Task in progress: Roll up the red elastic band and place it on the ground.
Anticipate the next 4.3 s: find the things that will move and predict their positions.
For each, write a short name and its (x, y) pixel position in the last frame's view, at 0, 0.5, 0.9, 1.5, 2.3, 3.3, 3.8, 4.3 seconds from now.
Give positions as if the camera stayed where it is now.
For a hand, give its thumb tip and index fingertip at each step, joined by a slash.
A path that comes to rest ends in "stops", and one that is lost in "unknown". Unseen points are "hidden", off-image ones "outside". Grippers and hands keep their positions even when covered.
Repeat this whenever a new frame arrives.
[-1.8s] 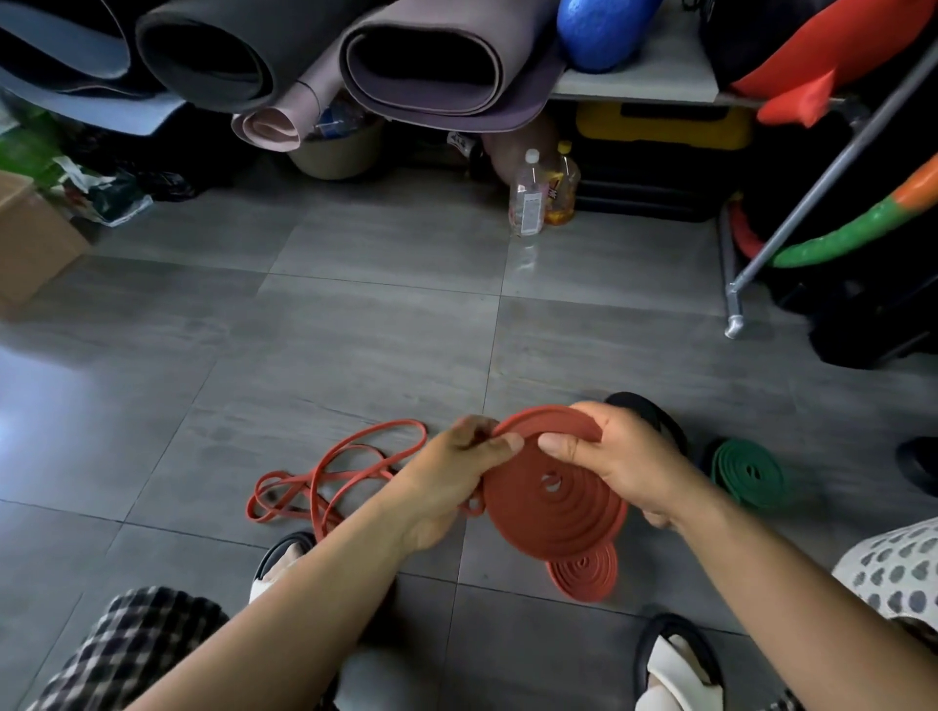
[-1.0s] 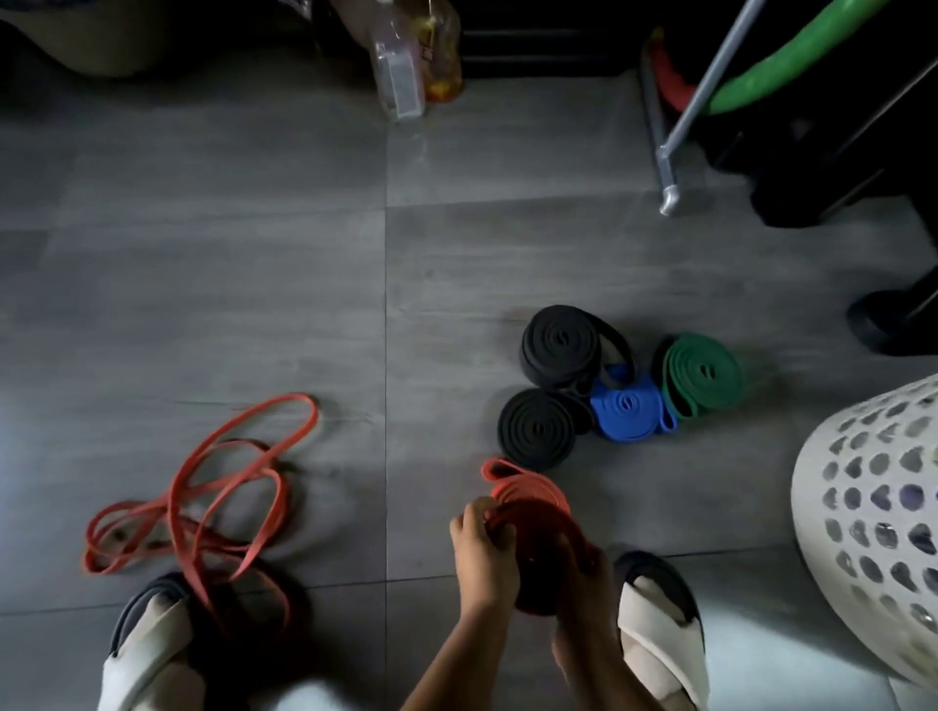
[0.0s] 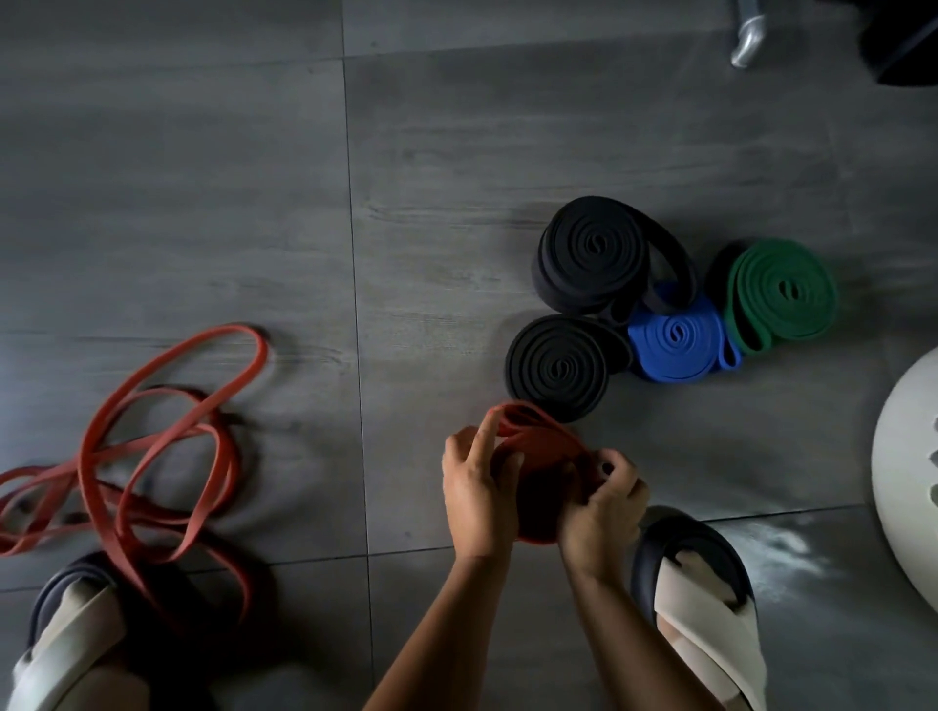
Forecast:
left hand: (509, 451)/(495, 400) (401, 519)/(375, 476) (399, 474)/(372, 435) (240, 430)/(233, 424) unknown
right hand: (566, 474)/(601, 453) (548, 464)/(559, 415) (548, 450)/(571, 399) (442, 480)/(444, 446) unknown

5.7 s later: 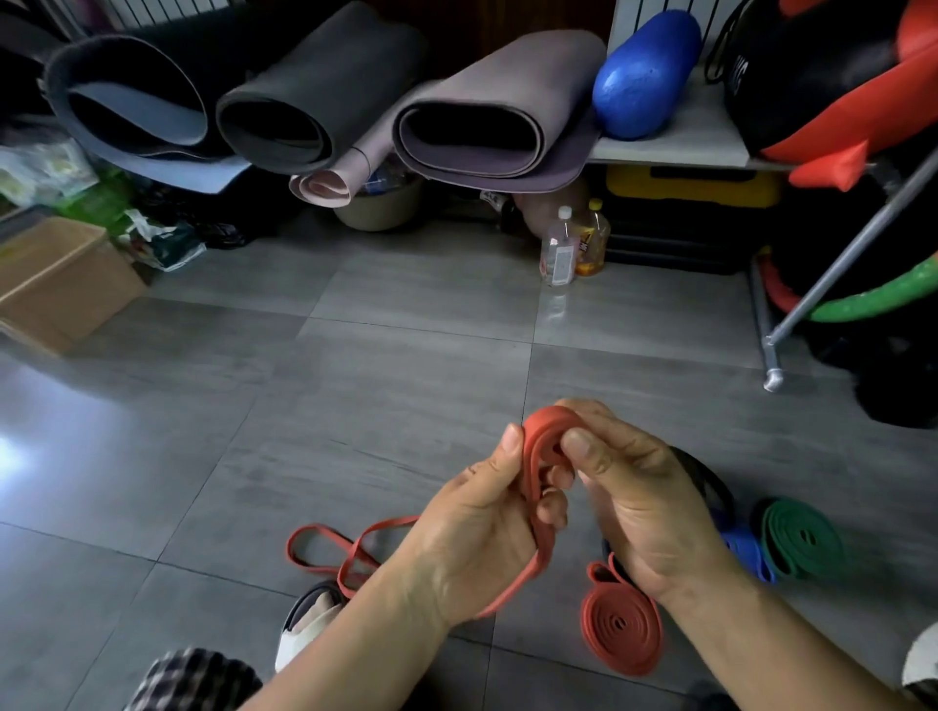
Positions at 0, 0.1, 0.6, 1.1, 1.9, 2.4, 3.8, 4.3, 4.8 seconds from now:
red elastic band: (544, 454) (539, 455) (557, 451) (561, 426) (576, 432) (558, 419) (572, 473) (589, 398) (556, 477)
left hand: (534, 434)/(574, 457) (530, 433)/(559, 457) (561, 455)/(555, 482) (558, 443)/(561, 419) (560, 450)/(562, 421) (552, 431)/(559, 411) (556, 474)/(561, 474) (569, 447)/(574, 424) (543, 469)/(545, 475)
right hand: (568, 457)/(528, 440) (562, 451)/(521, 435) (569, 457)/(545, 429) (593, 427)/(554, 411) (586, 432)/(573, 418) (581, 428)/(553, 419) (558, 490)/(551, 452) (621, 408)/(595, 396) (542, 496)/(534, 461)

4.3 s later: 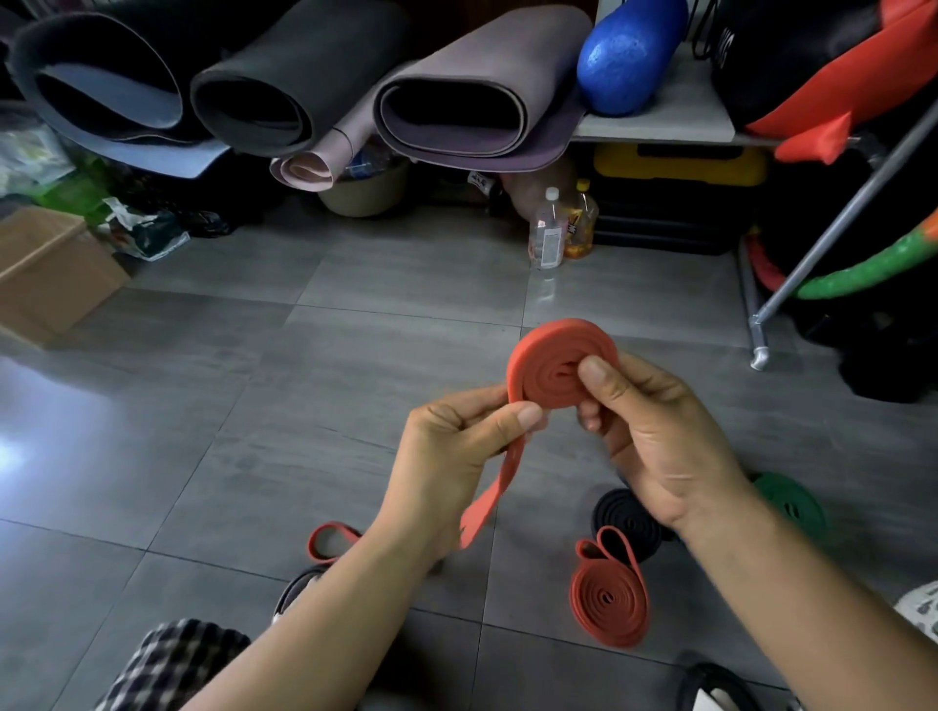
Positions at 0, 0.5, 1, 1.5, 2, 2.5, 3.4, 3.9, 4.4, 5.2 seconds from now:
red elastic band: (561, 365) (533, 448) (543, 370) (533, 444) (556, 355) (531, 437) (527, 375) (525, 403) (496, 366) (515, 380)
left hand: (542, 415)/(548, 393) (520, 441)/(522, 446) (522, 408)/(523, 380) (515, 441)/(521, 438) (516, 398)/(520, 373) (511, 438)/(506, 440) (495, 389)/(499, 369) (497, 407)/(502, 370) (463, 387)/(469, 362) (478, 412)/(486, 395)
right hand: (591, 372)/(567, 363) (520, 467)/(512, 434) (562, 381)/(544, 371) (525, 447)/(520, 425) (593, 356)/(573, 344) (534, 447)/(522, 385) (550, 391)/(528, 381) (528, 411)/(519, 392) (509, 392)/(506, 377) (555, 364)/(541, 360)

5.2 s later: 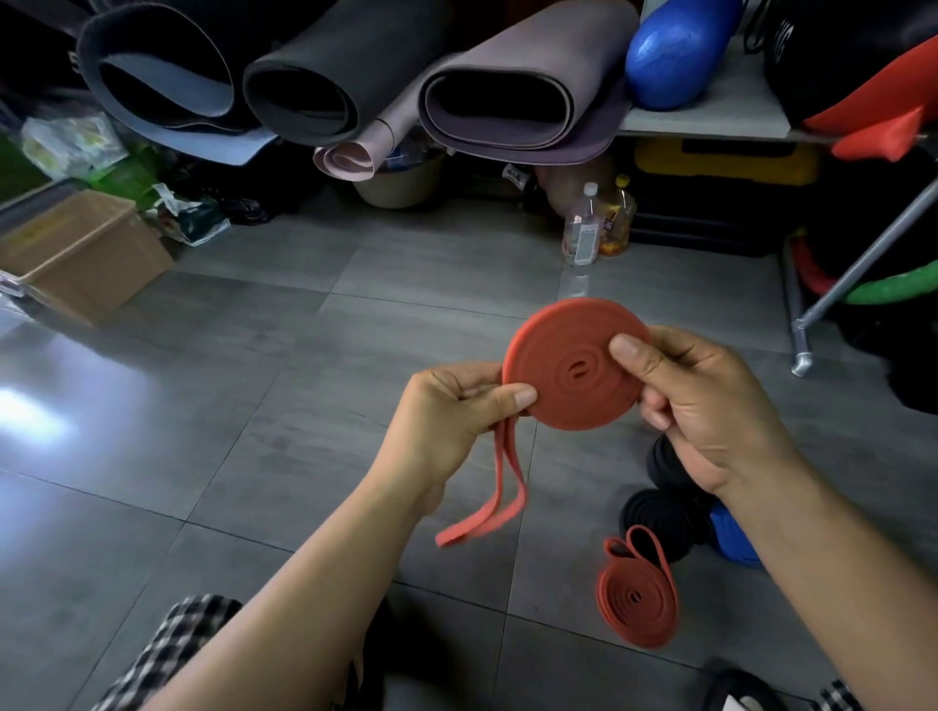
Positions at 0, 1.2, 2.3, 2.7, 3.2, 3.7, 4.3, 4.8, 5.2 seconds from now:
red elastic band: (576, 365) (574, 376) (594, 380) (581, 374) (613, 427) (668, 479) (652, 604) (647, 591) (643, 590)
left hand: (533, 396)/(542, 380) (538, 389)/(546, 379) (548, 392)/(561, 388) (544, 401)/(558, 400) (565, 398)/(575, 392) (625, 467)/(622, 423) (634, 562)/(634, 546) (630, 551)/(631, 526) (642, 548)/(645, 530)
right hand: (623, 348)/(605, 345) (611, 356)/(600, 360) (627, 353)/(627, 357) (613, 372)/(609, 382) (622, 389)/(614, 375) (689, 448)/(690, 443) (667, 606)/(662, 629) (661, 593)/(671, 622) (660, 596)/(671, 608)

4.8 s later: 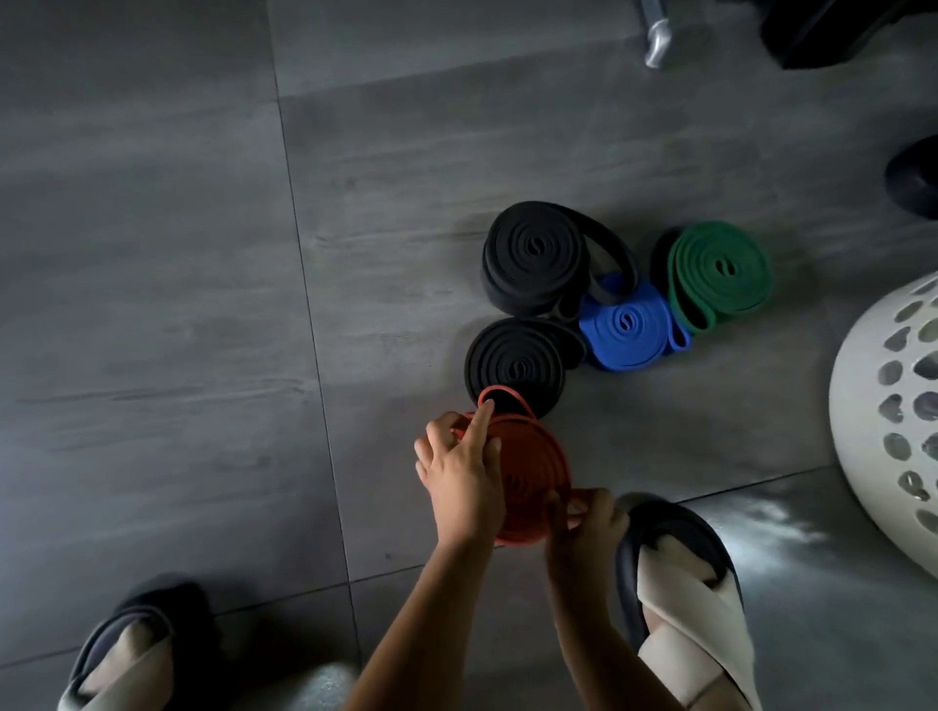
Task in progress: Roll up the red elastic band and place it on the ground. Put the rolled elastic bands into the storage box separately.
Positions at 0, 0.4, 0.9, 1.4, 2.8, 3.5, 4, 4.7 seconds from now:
red elastic band: (520, 476) (515, 480) (511, 483) (513, 484) (450, 509) (114, 440) hidden hidden
left hand: (485, 433)/(481, 393) (500, 424)/(500, 390) (484, 443)/(477, 435) (490, 434)/(470, 419) (397, 479)/(394, 463) outside/(25, 429) unknown
right hand: (537, 479)/(562, 493) (538, 478)/(555, 486) (541, 493)/(569, 470) (536, 477)/(539, 473) (485, 482)/(504, 461) (150, 326)/(257, 315) unknown

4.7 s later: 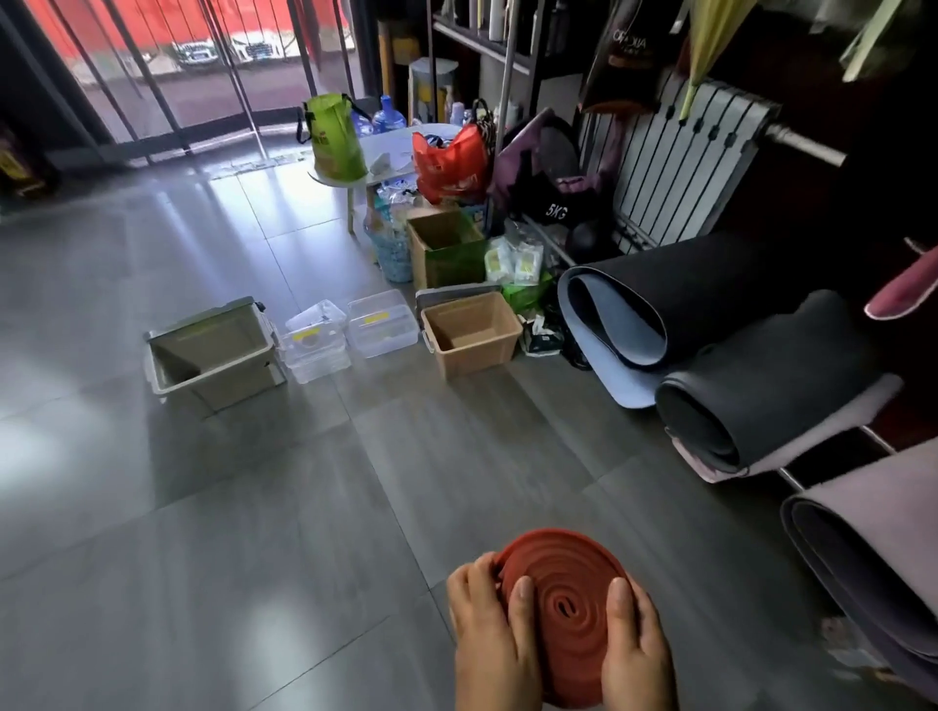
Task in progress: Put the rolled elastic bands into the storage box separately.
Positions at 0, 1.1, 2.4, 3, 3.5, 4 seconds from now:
red elastic band: (564, 608) (264, 334) (143, 269) (217, 352) (233, 367) (231, 366)
left hand: (542, 589)/(518, 548) (222, 323)/(217, 325) (114, 262)/(119, 269) (200, 351)/(198, 357) (216, 367)/(213, 370) (215, 361)/(207, 366)
right hand: (598, 561)/(609, 558) (288, 301)/(292, 308) (162, 259)/(168, 265) (226, 340)/(232, 345) (241, 355)/(249, 358) (240, 354)/(252, 356)

